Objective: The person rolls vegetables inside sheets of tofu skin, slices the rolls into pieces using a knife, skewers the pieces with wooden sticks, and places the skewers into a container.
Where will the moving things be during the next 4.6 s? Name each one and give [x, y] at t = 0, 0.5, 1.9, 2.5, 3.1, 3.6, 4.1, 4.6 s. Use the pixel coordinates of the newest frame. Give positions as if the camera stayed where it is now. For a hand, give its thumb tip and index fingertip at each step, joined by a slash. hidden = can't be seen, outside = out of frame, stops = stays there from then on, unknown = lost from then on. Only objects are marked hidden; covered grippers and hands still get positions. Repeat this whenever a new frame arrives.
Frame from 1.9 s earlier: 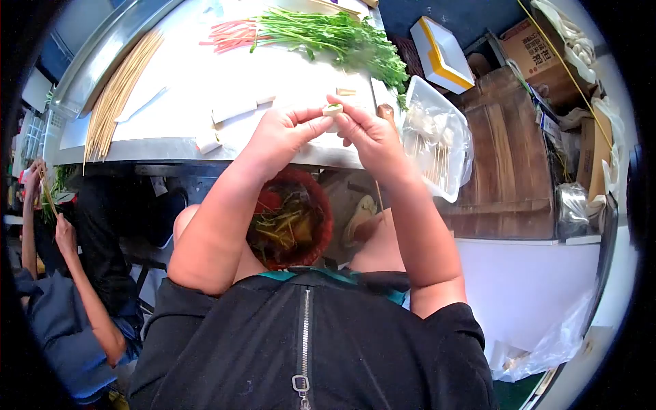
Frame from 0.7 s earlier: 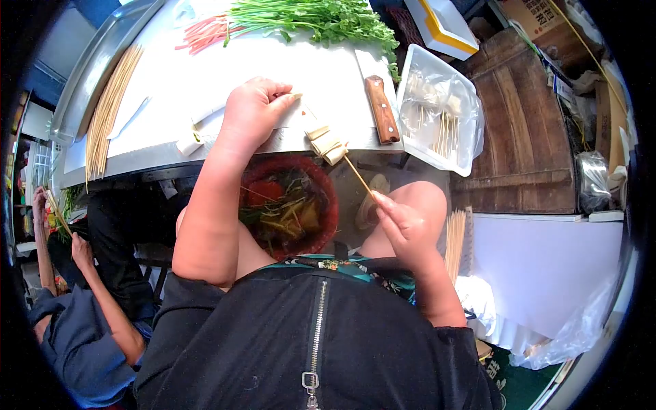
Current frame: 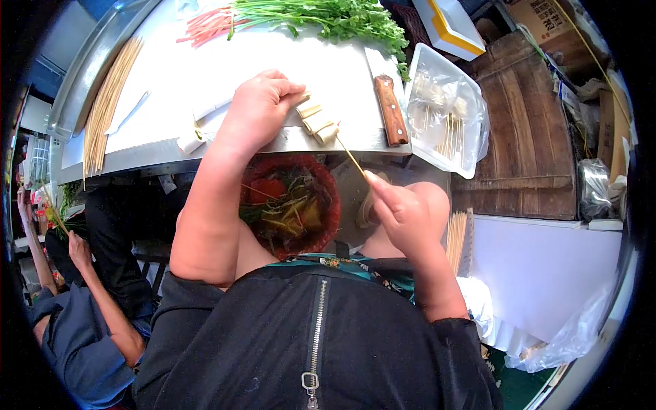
wooden skewer with tofu rolls: [344, 149] [354, 173] [349, 240] [342, 236] [349, 247] [353, 262] [361, 274] [380, 278]
thin wooden skewer: hidden hidden [350, 203] [336, 200] [348, 214] [352, 216] [371, 246] [389, 253]
small tofu skin roll: [300, 98] [330, 104] [287, 125] [256, 129] [281, 139] [302, 157] [322, 170] [354, 183]
left hand: [298, 96]/[300, 85] [320, 96]/[337, 101] [302, 131]/[311, 110] [287, 138]/[282, 111] [294, 142]/[292, 104] [313, 159]/[326, 128] [326, 175]/[359, 148] [378, 192]/[394, 167]
right hand: [376, 198]/[367, 176] [369, 222]/[366, 196] [388, 259]/[383, 241] [382, 261]/[375, 241] [383, 267]/[376, 248] [382, 269]/[377, 253] [382, 273]/[381, 256] [389, 269]/[388, 250]

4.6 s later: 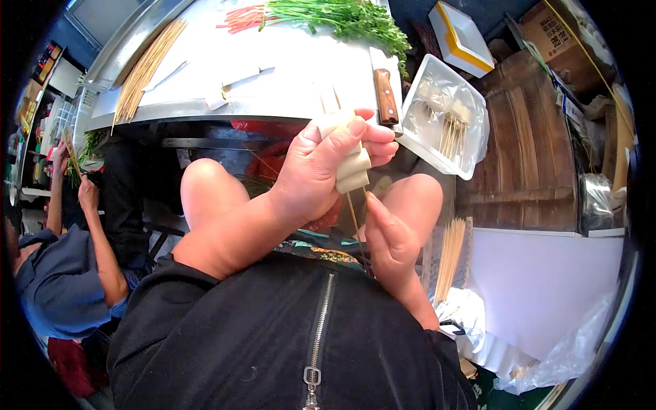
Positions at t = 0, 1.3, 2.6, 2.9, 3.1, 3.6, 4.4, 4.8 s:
wooden skewer with tofu rolls: [350, 201] [422, 179] hidden hidden hidden hidden hidden hidden
thin wooden skewer: [364, 191] [433, 179] hidden hidden hidden hidden hidden hidden
small tofu skin roll: [336, 123] [419, 122] hidden hidden hidden hidden hidden hidden
small tofu skin roll: hidden hidden [261, 74] [261, 74] [274, 69] [291, 80] [319, 99] [317, 110]
left hand: [350, 120]/[368, 111] [394, 109]/[393, 93] [242, 32]/[239, 17] [221, 35]/[218, 22] [234, 37]/[235, 24] [314, 107]/[314, 95] [309, 100]/[310, 89] [309, 109]/[307, 102]
right hand: [367, 219]/[366, 195] [433, 221]/[442, 198] [436, 97]/[437, 91] [266, 56]/[264, 50] [267, 63]/[268, 55] [314, 43]/[317, 40] [326, 85]/[326, 75] [322, 105]/[326, 99]

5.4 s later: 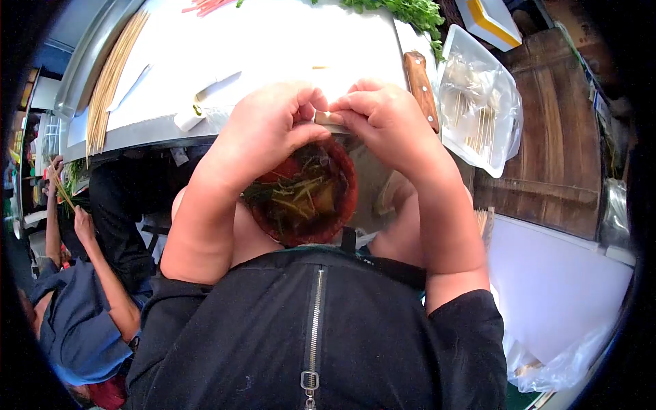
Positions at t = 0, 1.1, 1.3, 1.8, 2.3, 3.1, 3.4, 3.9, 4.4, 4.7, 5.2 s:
small tofu skin roll: [326, 116] [333, 97] [327, 92] [328, 66] [332, 58] [337, 100] [310, 73] [316, 83] [319, 80] stops
thin wooden skewer: hidden hidden hidden hidden hidden hidden hidden hidden [432, 174] [365, 144] [357, 137]
thin wooden skewer: hidden hidden hidden hidden hidden hidden hidden hidden [435, 165] [373, 139] [369, 138]
left hand: [321, 129]/[314, 111] [322, 102]/[315, 92] [324, 100]/[320, 86] [317, 70]/[316, 58] [309, 64]/[309, 30] [343, 121]/[352, 101] [321, 90]/[323, 71] [317, 90]/[312, 74] [318, 86]/[312, 73] stops
right hand: [339, 116]/[341, 112] [340, 104]/[343, 97] [338, 96]/[338, 87] [335, 73]/[337, 65] [326, 66]/[327, 54] [535, 188]/[525, 178] [458, 255]/[457, 258] [475, 258]/[475, 261] [439, 216]/[441, 207] [381, 184]/[384, 182] [378, 182]/[381, 183]

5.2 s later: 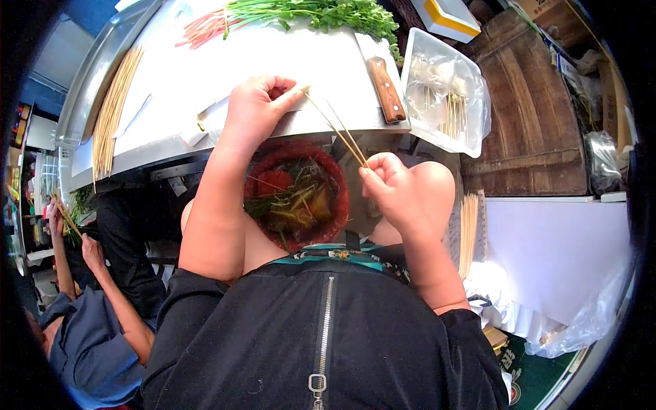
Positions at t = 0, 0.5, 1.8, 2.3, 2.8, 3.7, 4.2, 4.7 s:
small tofu skin roll: [299, 92] [301, 92] [294, 71] hidden hidden [288, 72] stops
thin wooden skewer: [336, 130] [337, 132] [333, 154] stops
thin wooden skewer: [347, 133] [349, 135] hidden hidden [305, 61] stops
small tofu skin roll: hidden hidden hidden [233, 78] [237, 85] [273, 120] stops
left hand: [299, 94]/[292, 87] [300, 95]/[293, 88] [288, 83]/[284, 67] [301, 137]/[307, 129] [218, 79]/[216, 67] [272, 131]/[266, 124] [276, 138]/[267, 127] [272, 127]/[265, 121]
right hand: [361, 169]/[364, 171] [360, 171]/[362, 174] [329, 62]/[333, 50] [239, 84]/[234, 66] [261, 91]/[257, 86] [278, 120]/[259, 95] [285, 127]/[282, 119] [281, 125]/[282, 114]

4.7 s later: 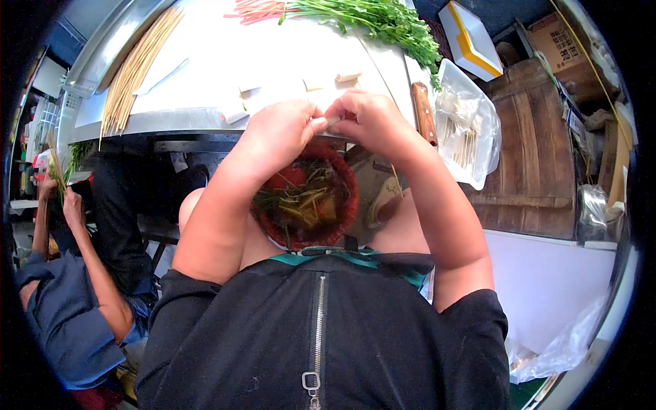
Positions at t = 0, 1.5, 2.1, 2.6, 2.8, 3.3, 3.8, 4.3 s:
small tofu skin roll: [347, 76] [347, 76] [347, 76] [347, 76] [347, 76] [347, 76] [347, 76] [351, 122]
thin wooden skewer: [395, 174] hidden hidden hidden hidden hidden [370, 113] [372, 135]
small tofu skin roll: [325, 122] [324, 104] [312, 91] [319, 110] [317, 103] [323, 91] [321, 75] [324, 87]
left hand: [322, 125]/[314, 117] [322, 113]/[316, 103] [305, 98]/[305, 74] [301, 112]/[315, 101] [302, 101]/[313, 85] [317, 98]/[315, 72] [326, 85]/[318, 82] [324, 85]/[320, 76]
right hand: [331, 126]/[332, 115] [337, 106]/[334, 99] [333, 104]/[329, 96] [327, 119]/[324, 109] [331, 104]/[331, 101] [336, 99]/[330, 84] [372, 104]/[379, 93] [385, 165]/[381, 152]

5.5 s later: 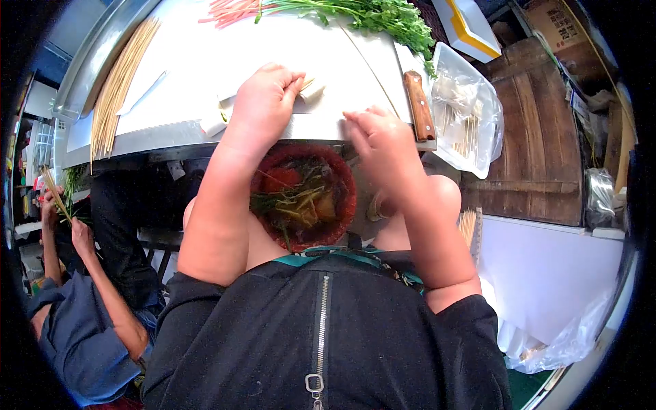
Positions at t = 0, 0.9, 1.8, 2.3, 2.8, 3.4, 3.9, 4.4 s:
small tofu skin roll: [314, 92] [336, 71] stops
thin wooden skewer: [336, 115] hidden hidden [352, 91] hidden hidden hidden hidden
small tofu skin roll: [308, 83] hidden [324, 65] stops
small tofu skin roll: hidden [262, 34] [283, 105] [291, 129] [287, 123] [286, 120] [284, 103] [292, 102]
left hand: [300, 81]/[301, 73] [313, 126]/[325, 112] [283, 120]/[278, 109] [287, 138]/[281, 129] [287, 130]/[282, 120] [288, 128]/[283, 116] [287, 112]/[281, 101] [284, 109]/[279, 99]
right hand: [351, 124]/[349, 118] [268, 46]/[267, 31] [297, 115]/[289, 97] [300, 137]/[290, 107] [299, 129]/[299, 120] [299, 125]/[299, 111] [298, 108]/[294, 97] [298, 104]/[297, 95]

